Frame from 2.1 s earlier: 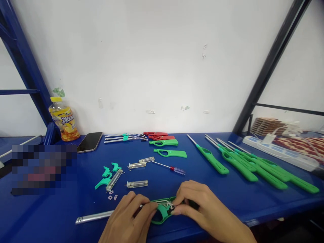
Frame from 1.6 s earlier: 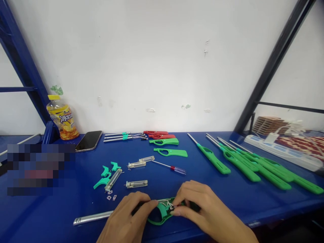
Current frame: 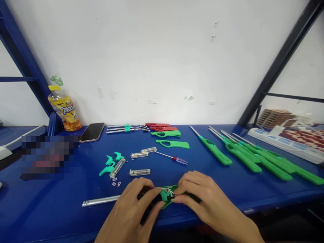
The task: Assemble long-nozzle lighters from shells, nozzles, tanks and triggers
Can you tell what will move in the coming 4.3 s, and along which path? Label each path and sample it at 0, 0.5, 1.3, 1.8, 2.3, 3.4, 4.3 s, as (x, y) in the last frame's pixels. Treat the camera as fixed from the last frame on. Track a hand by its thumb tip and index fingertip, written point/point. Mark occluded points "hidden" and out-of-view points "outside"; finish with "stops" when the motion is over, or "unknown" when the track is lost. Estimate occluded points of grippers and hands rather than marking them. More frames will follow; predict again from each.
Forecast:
green lighter body with metal nozzle and teal trigger: (164, 195) (163, 196) (159, 197) (153, 199) stops
clear gas tank: (140, 172) (140, 172) (140, 172) (140, 172) (140, 172) (160, 169) (155, 189)
left hand: (157, 198)/(164, 191) (156, 200)/(163, 192) (146, 193)/(154, 181) (111, 176)/(117, 168) (114, 182)/(123, 172) (117, 176)/(123, 177) (139, 185)/(144, 189)
right hand: (174, 197)/(176, 200) (175, 199)/(175, 202) (197, 241)/(197, 226) unknown

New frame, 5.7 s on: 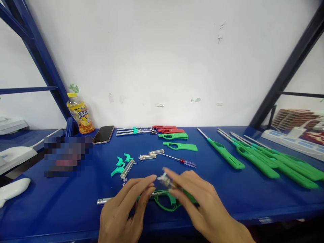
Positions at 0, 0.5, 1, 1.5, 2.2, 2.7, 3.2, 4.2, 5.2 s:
green lighter body with metal nozzle and teal trigger: (165, 200) (168, 198) (173, 199) (173, 197) (175, 198) (175, 199) (174, 200) (175, 201) (174, 199)
clear gas tank: (169, 182) (198, 175) (195, 182) (193, 178) (186, 185) (185, 186) (187, 189) (186, 192) (184, 189)
left hand: (147, 188)/(155, 181) (149, 191)/(162, 185) (164, 187)/(174, 176) (165, 183)/(175, 183) (168, 186)/(177, 187) (170, 187)/(177, 189) (168, 187)/(177, 190) (170, 190)/(179, 195) (165, 186)/(176, 188)
right hand: (173, 190)/(163, 172) (184, 184)/(186, 182) (183, 183)/(184, 190) (189, 185)/(187, 182) (183, 185)/(182, 191) (182, 187)/(181, 192) (180, 194)/(180, 194) (179, 195)/(177, 195) (183, 190)/(171, 183)

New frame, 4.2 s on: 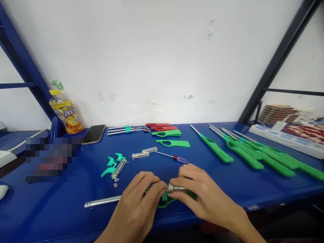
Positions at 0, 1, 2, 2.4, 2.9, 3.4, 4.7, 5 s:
green lighter body with metal nozzle and teal trigger: (165, 198) (164, 196) (163, 197) (163, 196) (165, 195) (167, 193) (170, 193) (171, 194)
clear gas tank: (177, 188) (175, 185) (175, 184) (178, 180) (183, 183) (183, 184) (181, 187) (182, 188)
left hand: (161, 188)/(169, 192) (156, 184)/(167, 185) (158, 183)/(165, 187) (157, 183)/(166, 182) (154, 185)/(167, 186) (165, 194)/(169, 190) (166, 194)/(174, 191) (164, 195)/(173, 193)
right hand: (170, 192)/(169, 192) (174, 187)/(163, 180) (174, 185)/(164, 181) (175, 185)/(168, 169) (180, 184)/(177, 184) (180, 184)/(176, 186) (184, 184)/(171, 183) (183, 186)/(171, 185)

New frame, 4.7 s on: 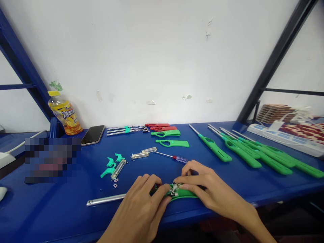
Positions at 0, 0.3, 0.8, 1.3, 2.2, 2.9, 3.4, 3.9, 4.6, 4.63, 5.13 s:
green lighter body with metal nozzle and teal trigger: (170, 193) (170, 193) (171, 193) (171, 193) (167, 192) (166, 192) (166, 192) (166, 191) (157, 196) stops
green half shell cover: (173, 143) (173, 143) (173, 143) (173, 143) (173, 143) (173, 143) (173, 143) (173, 143) (169, 144) (169, 144) (169, 182)
left hand: (165, 194)/(173, 190) (163, 194)/(172, 193) (163, 195)/(172, 194) (164, 195)/(172, 195) (163, 194)/(173, 184) (163, 194)/(170, 177) (162, 193)/(169, 174) (164, 195)/(171, 176) (132, 178)/(142, 171) (131, 178)/(142, 171) (128, 179)/(138, 170)
right hand: (183, 183)/(170, 183) (182, 186)/(170, 184) (181, 187)/(175, 192) (183, 175)/(177, 172) (179, 182)/(174, 177) (178, 181)/(175, 181) (178, 182)/(175, 182) (185, 160)/(176, 158) (187, 146)/(168, 143) (188, 146)/(169, 142) (204, 178)/(166, 170)

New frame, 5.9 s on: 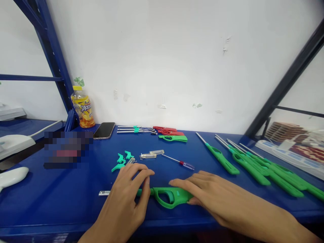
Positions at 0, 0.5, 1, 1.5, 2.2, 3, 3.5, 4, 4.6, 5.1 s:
green lighter body with metal nozzle and teal trigger: (160, 195) (161, 195) (163, 195) (164, 196) (167, 194) (168, 198) (171, 199) (172, 195) hidden hidden
green half shell cover: (178, 196) (179, 196) (180, 197) (182, 197) (188, 197) (191, 200) (194, 201) (194, 197) hidden hidden
left hand: (146, 179)/(156, 173) (160, 198)/(164, 193) (156, 191)/(163, 192) (148, 190)/(166, 189) (149, 189)/(157, 188) (150, 197)/(166, 190) (159, 195)/(169, 190) (161, 196)/(169, 188) unknown
right hand: (198, 197)/(169, 184) (193, 200)/(169, 184) (188, 199)/(182, 203) (189, 201)/(177, 189) (191, 203)/(184, 192) (195, 205)/(183, 190) (200, 207)/(186, 189) (195, 202)/(184, 186) unknown

